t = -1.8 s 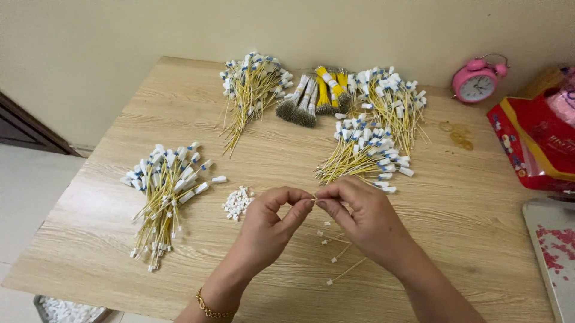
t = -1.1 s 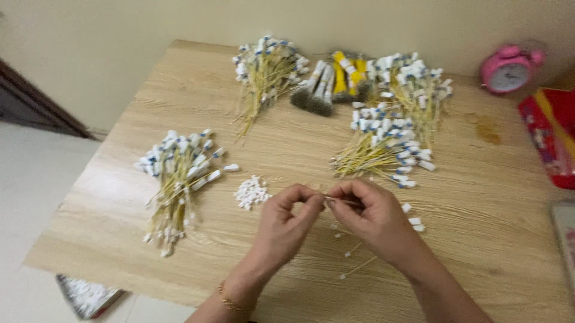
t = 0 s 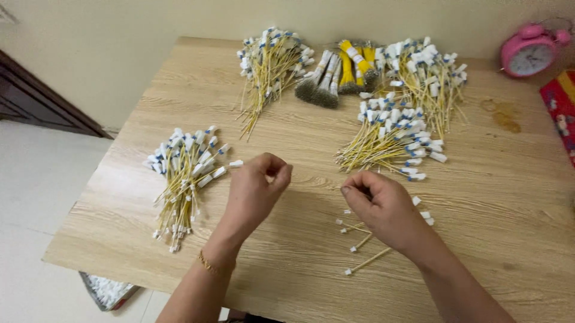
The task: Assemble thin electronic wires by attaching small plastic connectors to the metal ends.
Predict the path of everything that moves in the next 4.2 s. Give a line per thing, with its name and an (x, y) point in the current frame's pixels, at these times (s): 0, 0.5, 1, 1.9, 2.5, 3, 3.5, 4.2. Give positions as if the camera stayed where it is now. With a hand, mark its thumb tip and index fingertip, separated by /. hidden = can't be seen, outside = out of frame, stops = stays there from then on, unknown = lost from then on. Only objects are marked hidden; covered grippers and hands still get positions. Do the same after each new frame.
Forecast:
yellow wire with white and blue plug: (361, 189) (361, 193) (361, 196) (360, 200) (385, 236) stops
yellow wire with white and blue plug: hidden hidden hidden hidden hidden (384, 161) (403, 186) (353, 206)
small white connector: hidden (340, 191) (325, 189) (337, 195) (340, 224) stops
left hand: (291, 174)/(288, 173) (334, 194)/(339, 193) (316, 183)/(326, 181) (333, 195)/(339, 191) (342, 212)/(342, 207) (345, 193)/(348, 183) (379, 193)/(384, 196) (343, 211)/(344, 213)
right hand: (347, 196)/(342, 195) (351, 198)/(350, 203) (350, 201)/(347, 205) (347, 205)/(353, 208) (416, 171)/(417, 171) (420, 160)/(414, 168) (440, 191)/(422, 187) (378, 212)/(369, 206)

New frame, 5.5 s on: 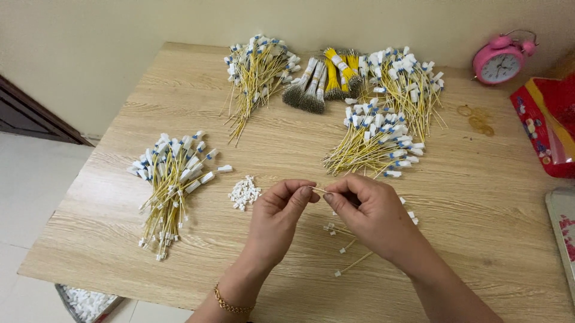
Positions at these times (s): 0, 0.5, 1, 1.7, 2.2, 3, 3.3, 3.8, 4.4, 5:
yellow wire with white and blue plug: (341, 196) (352, 195) (351, 200) (353, 201) (357, 207) (356, 212) (359, 217) (376, 221) hidden hidden
yellow wire with white and blue plug: hidden hidden hidden hidden hidden hidden hidden (376, 158) (382, 172) (363, 195)
small white connector: hidden hidden hidden (273, 191) (324, 207) (329, 211) (336, 216) (334, 213) hidden hidden
left hand: (309, 189)/(315, 184) (295, 192)/(295, 176) (267, 199)/(264, 193) (274, 197)/(274, 191) (330, 216)/(327, 201) (334, 215)/(333, 204) (333, 220)/(338, 215) (330, 219)/(331, 207) (388, 191)/(384, 162) (331, 201)/(334, 209)
right hand: (331, 199)/(324, 201) (338, 204)/(334, 199) (336, 205)/(334, 204) (340, 208)/(338, 210) (346, 213)/(349, 219) (343, 215)/(349, 220) (347, 221)/(346, 225) (411, 164)/(405, 155) (406, 186)/(411, 171) (392, 201)/(401, 190)

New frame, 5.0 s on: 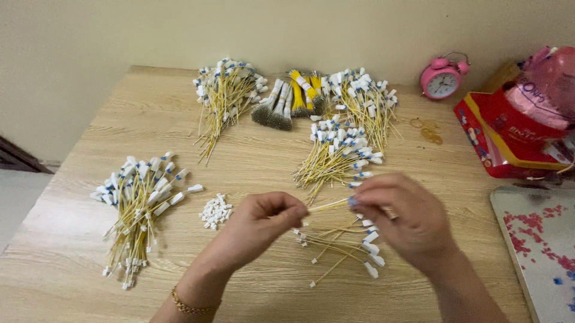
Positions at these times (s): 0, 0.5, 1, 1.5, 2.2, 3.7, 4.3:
yellow wire with white and blue plug: (329, 205) (305, 205) (309, 207) (314, 209) (312, 216) (330, 214) (334, 213)
small white connector: (220, 243) (220, 243) (220, 243) (220, 243) (219, 231) (303, 212) (307, 215)
left hand: (301, 214)/(305, 221) (287, 212)/(292, 210) (283, 215)/(285, 208) (287, 217)/(290, 212) (227, 240)/(216, 227) (296, 213)/(306, 206) (300, 216)/(311, 211)
right hand: (355, 209)/(361, 198) (297, 210)/(294, 209) (299, 213)/(294, 214) (307, 218)/(302, 217) (301, 225)/(299, 228) (319, 217)/(321, 224) (319, 217)/(322, 223)

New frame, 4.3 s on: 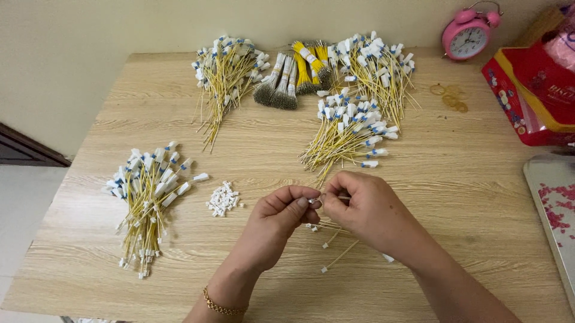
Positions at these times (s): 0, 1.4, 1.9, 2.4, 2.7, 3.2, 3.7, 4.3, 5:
yellow wire with white and blue plug: hidden hidden (347, 140) (351, 165) (342, 160) (317, 187) (325, 177) (320, 185) (321, 195)
left hand: (306, 202)/(317, 197) (311, 213)/(315, 209) (313, 183)/(307, 163) (336, 173)/(341, 171) (294, 175)/(301, 175) (323, 191)/(329, 192) (284, 186)/(289, 187) (289, 190)/(297, 184) (289, 204)/(297, 203)
right hand: (325, 203)/(328, 209) (374, 157)/(372, 160) (381, 139)/(379, 132) (385, 164)/(378, 156) (391, 162)/(387, 148) (345, 200)/(332, 181) (340, 183)/(340, 164) (305, 192)/(302, 190) (309, 204)/(306, 205)

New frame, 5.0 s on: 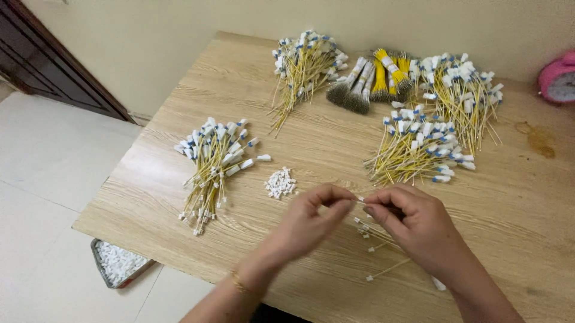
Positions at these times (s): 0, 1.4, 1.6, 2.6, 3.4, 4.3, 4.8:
yellow wire with white and blue plug: (385, 205) (402, 211) (406, 212) (407, 207) (407, 225) (414, 218) hidden
yellow wire with white and blue plug: hidden hidden hidden hidden hidden (441, 155) (416, 178)
small white connector: hidden (363, 203) (365, 206) (367, 202) (367, 217) hidden hidden
left hand: (350, 206)/(356, 206) (359, 206)/(365, 200) (359, 207)/(365, 203) (362, 205)/(367, 199) (362, 224)/(367, 222) (374, 198)/(376, 181) (427, 189)/(428, 182)
right hand: (370, 210)/(366, 211) (382, 213)/(381, 217) (382, 214)/(383, 218) (385, 211)/(383, 217) (389, 223)/(389, 230) (488, 158)/(488, 149) (450, 180)/(446, 189)

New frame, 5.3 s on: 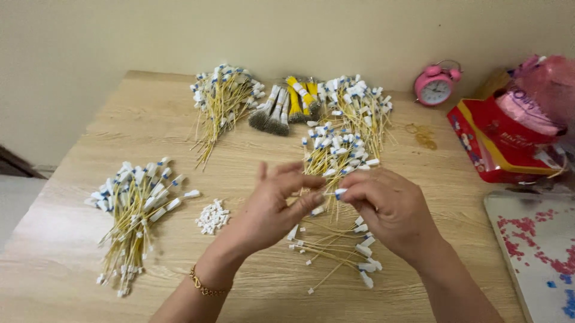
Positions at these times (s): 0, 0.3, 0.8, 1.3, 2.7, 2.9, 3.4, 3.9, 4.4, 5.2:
yellow wire with white and blue plug: (320, 194) (324, 196) (298, 210) (297, 212) (308, 224) (309, 226) (314, 224) (320, 219) (321, 223) (323, 224)
small white connector: hidden hidden hidden hidden hidden (271, 222) (289, 221) (291, 218) (293, 222) (295, 223)
left hand: (324, 198)/(327, 188) (289, 204)/(296, 210) (277, 214)/(281, 217) (274, 218)/(278, 213) (243, 220)/(243, 211) (269, 226)/(271, 216) (285, 222)/(290, 226) (284, 221)/(293, 214) (287, 222)/(294, 219) (290, 222)/(299, 220)
right hand: (347, 194)/(346, 200) (363, 198)/(360, 194) (289, 215)/(286, 212) (284, 217)/(283, 218) (295, 228)/(295, 235) (296, 228)/(295, 234) (299, 232)/(297, 231) (308, 223)/(308, 228) (307, 229)/(309, 232) (309, 231)/(314, 236)

